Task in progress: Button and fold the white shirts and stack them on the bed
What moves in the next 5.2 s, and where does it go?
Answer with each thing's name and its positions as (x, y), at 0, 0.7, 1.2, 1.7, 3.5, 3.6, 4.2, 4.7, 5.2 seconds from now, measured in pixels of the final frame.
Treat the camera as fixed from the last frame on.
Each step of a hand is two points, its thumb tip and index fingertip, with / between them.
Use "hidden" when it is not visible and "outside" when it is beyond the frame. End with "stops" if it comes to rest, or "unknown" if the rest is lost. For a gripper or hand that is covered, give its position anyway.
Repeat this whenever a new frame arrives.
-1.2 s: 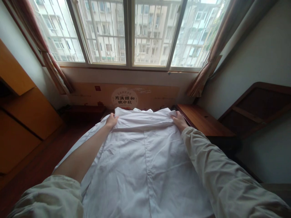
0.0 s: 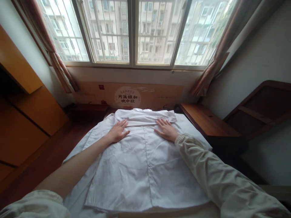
left hand: (130, 131)/(129, 123) (130, 170)/(138, 146) (126, 192)/(142, 155) (131, 169)/(137, 147) unknown
right hand: (155, 129)/(155, 121) (150, 156)/(147, 141) (145, 159)/(144, 140) (146, 158)/(145, 138) (136, 131)/(138, 121) (136, 131)/(139, 123) (142, 124)/(139, 122) (133, 120)/(134, 115) (142, 119)/(138, 113)

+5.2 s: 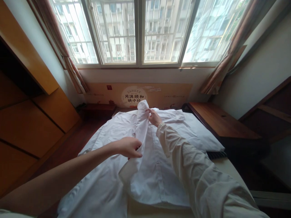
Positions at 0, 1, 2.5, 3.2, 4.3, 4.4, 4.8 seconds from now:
left hand: (141, 157)/(137, 155) (142, 199)/(140, 184) (140, 200)/(156, 171) (131, 197)/(128, 195) (152, 197)/(159, 163) (153, 203)/(162, 164) (150, 212)/(162, 168)
right hand: (149, 117)/(145, 111) (148, 122)/(147, 118) (147, 126)/(147, 117) (148, 126)/(148, 117) (148, 124)/(149, 115) (149, 124)/(151, 114) (139, 132)/(137, 122)

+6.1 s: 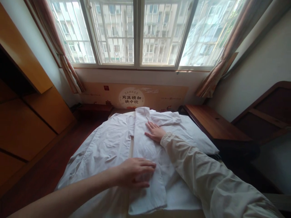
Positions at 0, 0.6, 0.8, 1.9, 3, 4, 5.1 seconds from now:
white shirt: (158, 157) (159, 161) (158, 161) (158, 160) (159, 160) (153, 155) (151, 154)
left hand: (149, 189)/(157, 175) (145, 137)/(144, 129) (144, 138)/(144, 130) (138, 133)/(140, 131) (139, 135)/(140, 128) (136, 130)/(136, 125) (137, 131)/(137, 126)
right hand: (144, 133)/(146, 124) (148, 145)/(149, 134) (148, 146)/(149, 135) (148, 175)/(147, 154) (145, 150)/(148, 149) (140, 121)/(139, 121) (139, 116)/(139, 116)

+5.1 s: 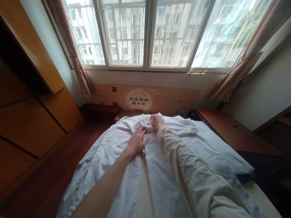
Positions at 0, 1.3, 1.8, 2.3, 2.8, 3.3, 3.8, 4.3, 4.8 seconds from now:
white shirt: (164, 165) (167, 161) (167, 163) (168, 164) (167, 163) (169, 166) (174, 171) (177, 177) (171, 172)
left hand: (148, 138)/(148, 132) (151, 126)/(150, 121) (148, 123)/(146, 119) (147, 123)/(148, 116) (150, 125)/(149, 120) (151, 126)/(148, 119) (151, 128)/(146, 122) (146, 133)/(142, 136) (142, 125)/(140, 126)
right hand: (149, 120)/(150, 120) (150, 114)/(148, 115) (152, 120)/(149, 119) (152, 123)/(151, 122) (151, 125)/(152, 120) (152, 133)/(155, 125) (167, 140)/(168, 130) (188, 133)/(194, 132) (186, 133)/(187, 133)

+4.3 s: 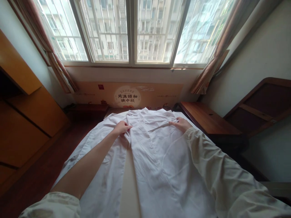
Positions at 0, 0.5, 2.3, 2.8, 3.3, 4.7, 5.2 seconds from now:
white shirt: (160, 160) (155, 157) (151, 161) stops
white shirt: (91, 162) (91, 162) hidden (87, 165) (85, 162) (88, 165) (89, 163)
left hand: (132, 127)/(128, 129) (128, 119)/(126, 121) unknown
right hand: (168, 122)/(174, 121) (166, 123)/(168, 123) (120, 145)/(117, 140) (120, 145)/(117, 140) (125, 129)/(126, 117) (113, 117)/(115, 107) (105, 127)/(110, 118)

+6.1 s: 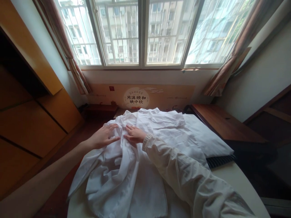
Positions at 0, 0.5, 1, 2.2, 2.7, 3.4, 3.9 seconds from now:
white shirt: (163, 160) (163, 160) (167, 161) (171, 165) (162, 164) (160, 161) (158, 160)
white shirt: (111, 165) (110, 164) (120, 152) stops
left hand: (120, 138)/(119, 129) (119, 133)/(120, 132) (155, 135)/(154, 127) (167, 121)/(161, 119) (162, 121)/(158, 120) (154, 125)/(153, 123) (159, 125)/(154, 124)
right hand: (123, 136)/(123, 128) (168, 128)/(168, 123) (176, 120)/(177, 119) (180, 149)/(183, 145) (170, 187)/(160, 168) (168, 177)/(174, 177) (155, 155)/(155, 142)

